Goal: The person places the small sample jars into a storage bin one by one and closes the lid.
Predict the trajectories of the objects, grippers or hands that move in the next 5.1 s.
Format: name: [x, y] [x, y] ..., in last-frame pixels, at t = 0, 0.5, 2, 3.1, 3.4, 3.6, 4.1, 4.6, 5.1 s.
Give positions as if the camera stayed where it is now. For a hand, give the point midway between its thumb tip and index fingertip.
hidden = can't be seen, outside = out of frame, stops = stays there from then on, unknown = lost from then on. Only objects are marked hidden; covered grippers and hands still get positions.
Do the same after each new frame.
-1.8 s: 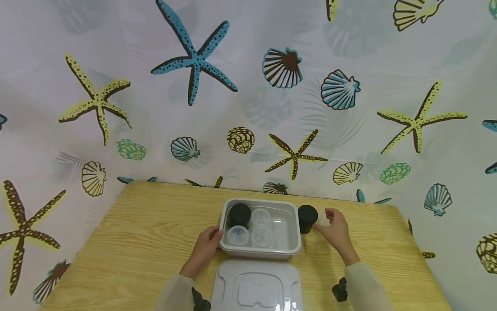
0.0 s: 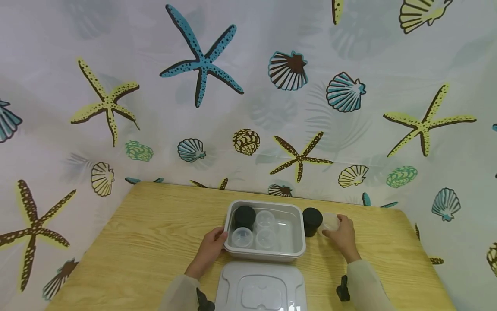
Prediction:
clear plastic jar: [330, 225] [329, 225] [334, 221] [335, 211] [333, 210] [330, 210] [322, 209] [315, 208] [311, 208]
right hand: [310, 216] [309, 216] [314, 213] [314, 203] [313, 202] [311, 202] [303, 201] [296, 200] [292, 200]

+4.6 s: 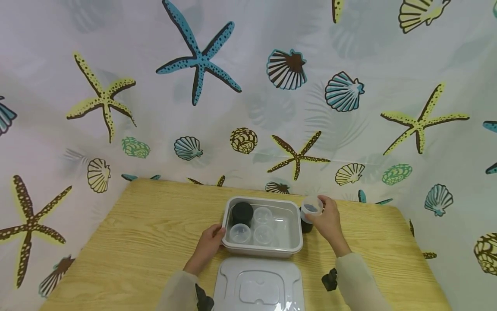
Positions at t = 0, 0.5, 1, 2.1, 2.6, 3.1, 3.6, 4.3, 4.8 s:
clear plastic jar: [312, 209] [308, 209] [300, 209] [285, 216] [286, 218] [285, 218] [285, 219] [282, 223] [281, 228]
right hand: [293, 200] [289, 200] [282, 200] [269, 206] [270, 208] stops

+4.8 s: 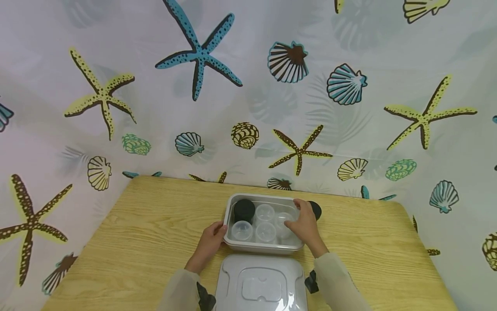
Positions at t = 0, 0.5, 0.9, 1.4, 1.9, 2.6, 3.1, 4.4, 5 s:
right hand: [273, 206] [273, 205] [277, 203] [286, 203] [293, 204] stops

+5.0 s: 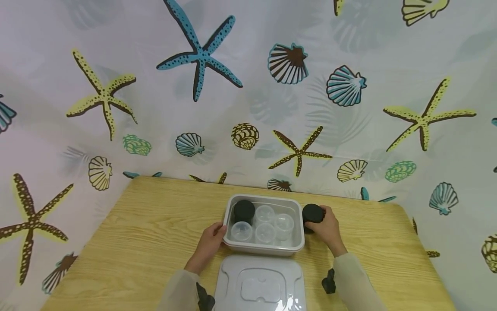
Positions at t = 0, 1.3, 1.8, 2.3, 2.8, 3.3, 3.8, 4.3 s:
black jar: hidden [317, 213] [315, 212] [314, 210] [304, 213] [294, 217] [289, 224] [289, 226]

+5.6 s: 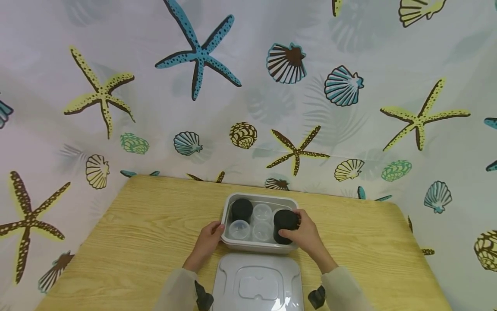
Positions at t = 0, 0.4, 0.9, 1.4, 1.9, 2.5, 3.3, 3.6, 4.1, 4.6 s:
white bin lid: [258, 283] [258, 283] [258, 283] [258, 283] [258, 283] [258, 283] [258, 283] [258, 283] [257, 286] [255, 294]
left hand: [214, 216] [214, 216] [214, 217] [214, 216] [214, 216] [207, 218] [201, 247] [205, 253] [210, 262] [205, 266]
right hand: [269, 214] [268, 218] [267, 219] [267, 219] [267, 219] [280, 217] [292, 253] [287, 264] [282, 265] [283, 270]

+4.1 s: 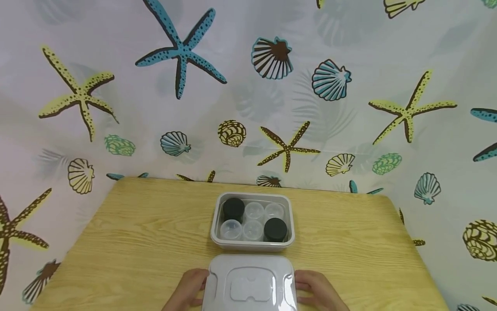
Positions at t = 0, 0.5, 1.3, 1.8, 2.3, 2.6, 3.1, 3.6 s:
white bin lid: [250, 285] [248, 293] [250, 273] [251, 245] [252, 223] [252, 216] stops
left hand: [202, 263] [197, 268] [192, 255] [198, 229] [204, 211] [204, 206] stops
right hand: [275, 263] [276, 268] [281, 254] [279, 229] [275, 214] [274, 208] stops

